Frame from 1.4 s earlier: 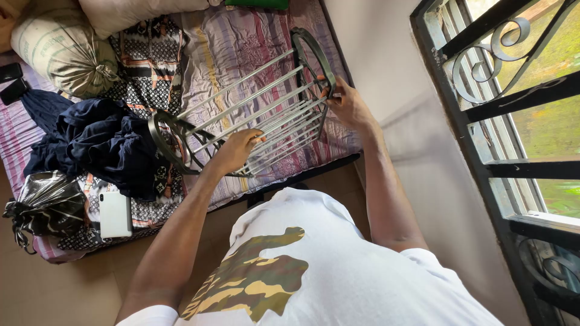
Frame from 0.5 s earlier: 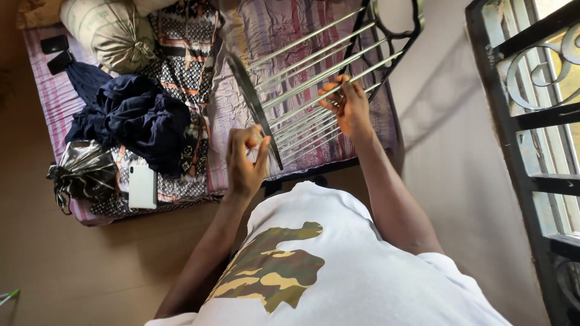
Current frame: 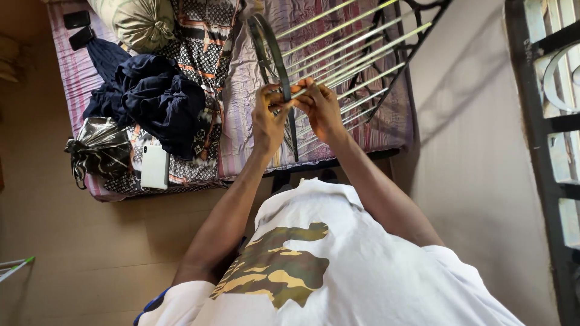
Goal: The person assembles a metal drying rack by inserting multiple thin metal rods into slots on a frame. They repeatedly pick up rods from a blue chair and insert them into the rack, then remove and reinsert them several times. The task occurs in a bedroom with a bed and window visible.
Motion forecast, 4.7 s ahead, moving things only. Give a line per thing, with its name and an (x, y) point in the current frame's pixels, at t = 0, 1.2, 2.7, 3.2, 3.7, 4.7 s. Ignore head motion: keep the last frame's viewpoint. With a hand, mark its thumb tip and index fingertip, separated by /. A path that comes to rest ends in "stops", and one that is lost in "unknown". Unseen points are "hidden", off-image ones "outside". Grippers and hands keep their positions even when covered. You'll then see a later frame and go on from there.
black-framed rack with metal bars: (335, 71) (331, 80) (326, 75) (307, 76) (288, 73) (272, 97)
thin silver metal rod: (361, 62) (357, 81) (342, 71) (308, 68) (236, 51) (198, 91)
left hand: (290, 103)/(277, 87) (289, 130)/(283, 119) (279, 130)/(276, 122) (252, 112)/(248, 105) (245, 98)/(241, 91) (228, 167)/(229, 160)
right hand: (312, 80)/(301, 85) (311, 105)/(300, 101) (296, 103)/(295, 110) (279, 130)/(276, 132) (262, 121)/(262, 112) (225, 123)/(227, 120)

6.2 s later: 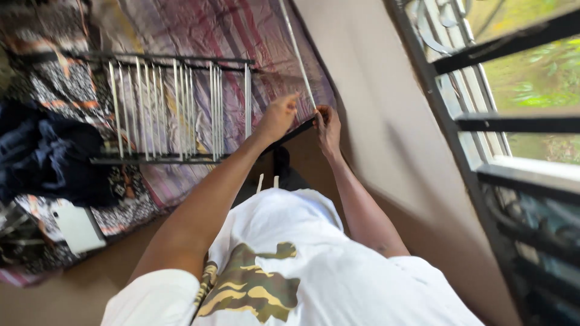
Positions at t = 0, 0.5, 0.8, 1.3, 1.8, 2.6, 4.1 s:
black-framed rack with metal bars: (174, 109) (174, 109) (174, 109) (174, 109) (174, 115) (160, 99) (190, 106)
thin silver metal rod: (297, 53) (299, 65) (303, 73) (309, 70) (316, 68) stops
left hand: (295, 111)/(297, 92) (309, 126)/(310, 116) (297, 130)/(301, 121) (259, 145)/(261, 137) (167, 164)/(162, 159) (133, 157)/(110, 150) (128, 201)/(96, 173)
right hand: (316, 111)/(316, 111) (314, 91)/(314, 86) (312, 89)/(316, 81) (284, 106)/(286, 100) (165, 81)/(164, 75) (195, 44)/(202, 37) (120, 166)/(115, 156)

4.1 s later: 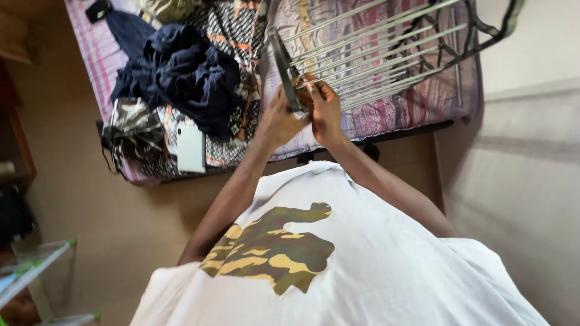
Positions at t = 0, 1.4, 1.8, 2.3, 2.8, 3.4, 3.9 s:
black-framed rack with metal bars: (376, 54) (370, 65) (367, 67) (365, 70) (361, 71) (364, 70) (362, 79)
thin silver metal rod: (381, 50) (387, 67) (382, 71) (380, 77) (376, 79) (381, 78) (378, 84)
left hand: (309, 118)/(295, 83) (317, 129)/(307, 104) (314, 130)/(301, 107) (317, 132)/(302, 112) (316, 133)/(304, 111) (317, 137)/(305, 115) (317, 138)/(302, 117)
right hand: (309, 86)/(305, 76) (316, 93)/(313, 98) (316, 95)/(311, 98) (316, 95)/(317, 105) (315, 102)/(310, 102) (317, 101)/(319, 110) (317, 106)/(313, 106)

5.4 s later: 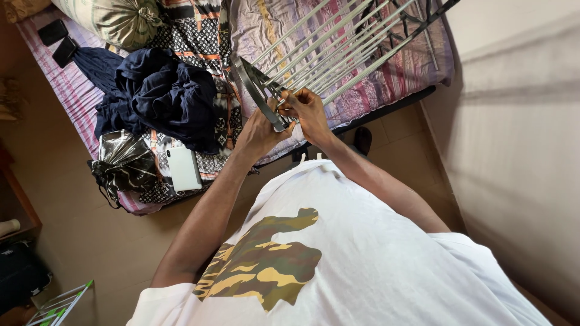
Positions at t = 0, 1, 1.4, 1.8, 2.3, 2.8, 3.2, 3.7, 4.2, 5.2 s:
black-framed rack with metal bars: (335, 54) (335, 57) (332, 55) (331, 54) (322, 51) (315, 57) (316, 59) (317, 54) (311, 57) (311, 53)
left hand: (295, 126)/(277, 111) (296, 126)/(280, 109) (294, 123)/(277, 105) (295, 127)/(271, 115) (369, 87)/(361, 74) outside outside outside (409, 3)/(409, 7) outside
right hand: (287, 94)/(288, 99) (292, 96)/(288, 97) (292, 104)/(286, 106) (296, 98)/(291, 102) (328, 100)/(321, 86) outside outside outside outside outside

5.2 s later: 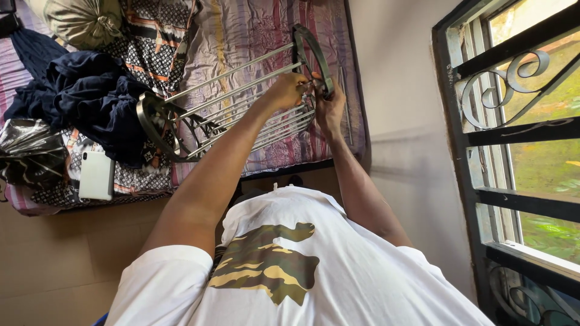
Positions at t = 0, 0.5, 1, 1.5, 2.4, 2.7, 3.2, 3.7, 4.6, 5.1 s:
thin silver metal rod: (252, 116) (253, 113) (252, 116) (254, 116) (303, 129) (338, 125) (345, 97) (341, 89) (337, 107) (335, 119)
left hand: (305, 88)/(306, 88) (306, 86)/(304, 87) (308, 83)/(306, 86) (300, 88)/(304, 92) (299, 97)/(303, 91) (341, 105)/(343, 95) (350, 143)/(354, 125) (341, 134)/(345, 116) (327, 164)/(332, 150) (207, 171)/(206, 162)
right hand: (316, 82)/(315, 75) (317, 80)/(318, 74) (317, 83)/(317, 75) (318, 79)/(319, 72) (320, 122)/(325, 107) (334, 147)/(327, 142) (347, 126)/(348, 117) (345, 112)/(346, 105) (331, 147)/(335, 140) (223, 138)/(221, 133)

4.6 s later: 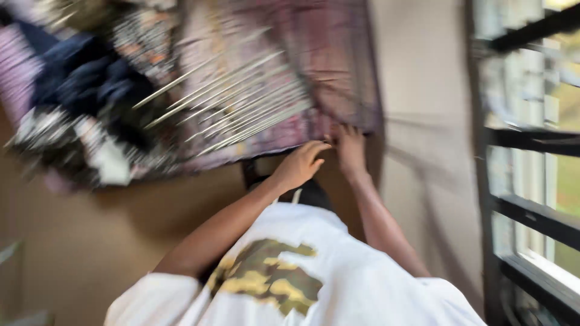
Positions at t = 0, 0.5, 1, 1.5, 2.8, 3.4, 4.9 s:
black-framed rack with metal bars: (227, 101) (227, 101) (243, 91) (240, 94) (237, 94) (230, 96) (226, 103)
thin silver metal rod: (348, 82) (346, 97) stops
left hand: (321, 162)/(327, 146) (185, 186)/(185, 174) (147, 130)/(158, 125) (156, 125)/(165, 123) (99, 146)/(83, 147) (278, 58)/(276, 50) (283, 60)/(288, 55)
right hand: (331, 138)/(335, 129) (206, 141)/(206, 134) (155, 125)/(155, 123) (149, 124)/(152, 128) (206, 118)/(206, 108) (277, 86)/(275, 79) (279, 65)/(275, 54)

